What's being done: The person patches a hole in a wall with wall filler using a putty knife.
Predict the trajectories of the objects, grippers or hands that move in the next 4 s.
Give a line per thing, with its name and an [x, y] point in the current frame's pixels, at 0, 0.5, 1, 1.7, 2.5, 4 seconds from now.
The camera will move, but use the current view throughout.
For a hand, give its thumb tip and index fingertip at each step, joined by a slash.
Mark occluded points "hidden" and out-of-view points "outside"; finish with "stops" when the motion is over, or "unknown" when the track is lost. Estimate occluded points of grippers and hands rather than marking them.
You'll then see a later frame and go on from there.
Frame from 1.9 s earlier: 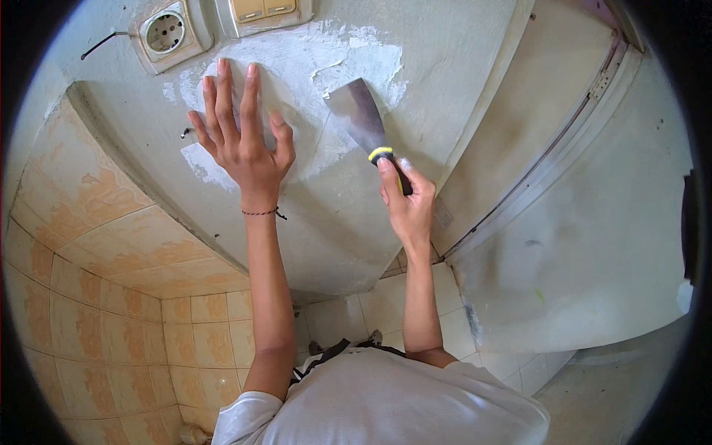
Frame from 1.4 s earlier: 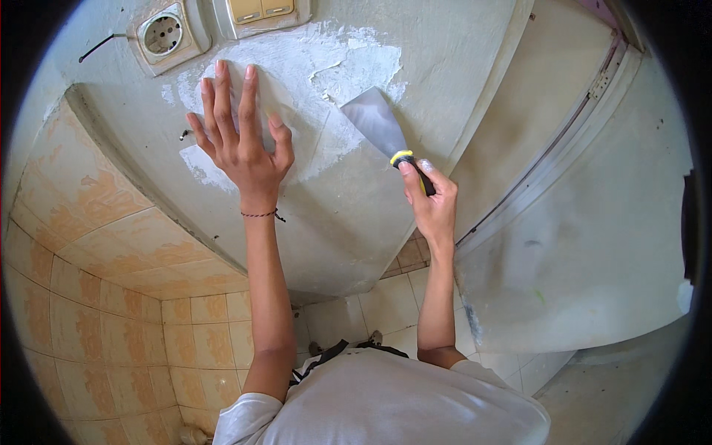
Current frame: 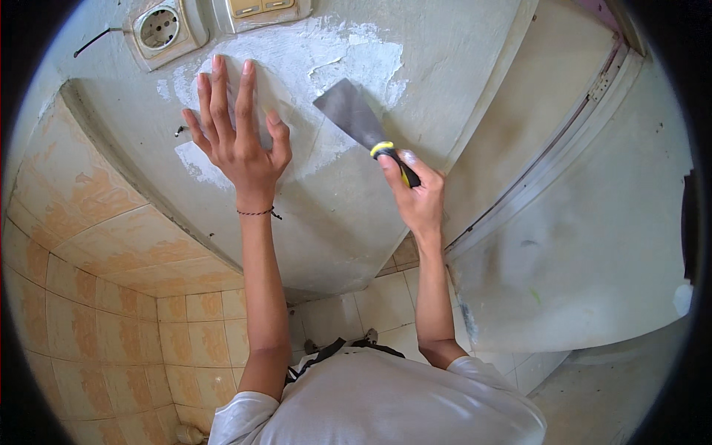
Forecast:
putty knife with black and yellow handle: [369, 137] [395, 142] [398, 139] [412, 120] [405, 65] [416, 68]
right hand: [388, 160]/[392, 157] [401, 164]/[402, 166] [410, 163]/[413, 164] [432, 135]/[458, 135] [432, 38]/[468, 43] [440, 46]/[456, 47]

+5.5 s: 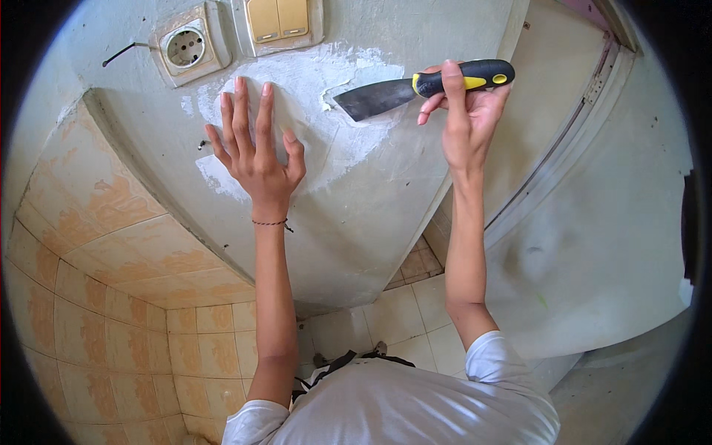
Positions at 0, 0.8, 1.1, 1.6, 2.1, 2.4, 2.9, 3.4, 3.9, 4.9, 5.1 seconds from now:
putty knife with black and yellow handle: [414, 86] [381, 100] [381, 100] [415, 85] [395, 97] [395, 93] [388, 102] [419, 105] [384, 161] [380, 154] [378, 149]
right hand: [441, 65]/[457, 67] [423, 70]/[435, 76] [422, 71]/[440, 74] [444, 65]/[455, 73] [434, 69]/[449, 78] [429, 69]/[443, 78] [430, 73]/[441, 78] [473, 93]/[474, 94] [399, 185]/[414, 177] [385, 181]/[387, 173] [388, 175]/[392, 166]

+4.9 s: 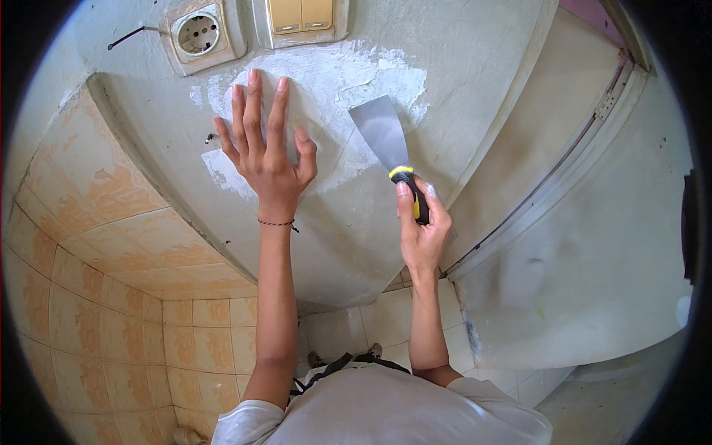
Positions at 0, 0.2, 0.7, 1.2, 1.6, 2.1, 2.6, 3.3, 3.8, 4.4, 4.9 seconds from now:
putty knife with black and yellow handle: [395, 159] [394, 154] [391, 151] [411, 156] [412, 150] [422, 155] [433, 143] [426, 107] [410, 107] [404, 109] [429, 100]
right hand: [398, 187]/[401, 179] [402, 181]/[406, 172] [403, 179]/[406, 169] [424, 180]/[426, 172] [426, 173]/[430, 166] [428, 177]/[433, 171] [450, 163]/[459, 153] [454, 118]/[458, 103] [443, 111]/[447, 94] [438, 112]/[444, 89] [452, 107]/[461, 84]

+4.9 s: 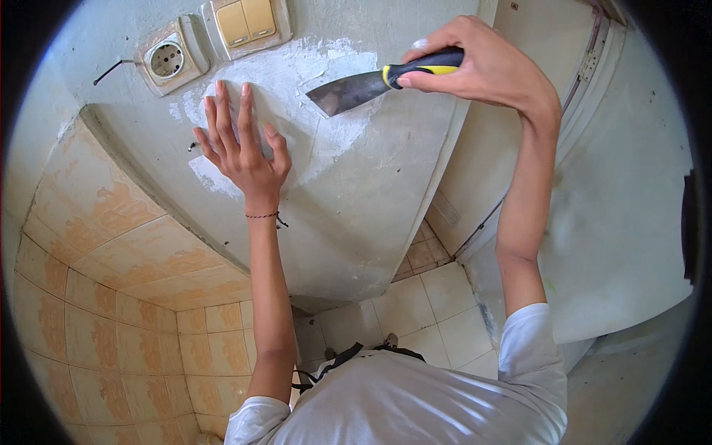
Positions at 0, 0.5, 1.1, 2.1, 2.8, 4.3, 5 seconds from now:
putty knife with black and yellow handle: [380, 80] [371, 85] [360, 148] [360, 133] [354, 132] [352, 136] [347, 134]
left hand: [263, 127]/[246, 85] [263, 128]/[245, 85] [268, 133]/[248, 92] [272, 135]/[244, 99] [266, 127]/[236, 91] [272, 120]/[240, 90] unknown
right hand: [403, 82]/[411, 59] [399, 86]/[406, 63] [371, 169]/[367, 176] [370, 154]/[367, 176] [364, 154]/[362, 178] [361, 158]/[358, 180] [358, 156]/[353, 177]

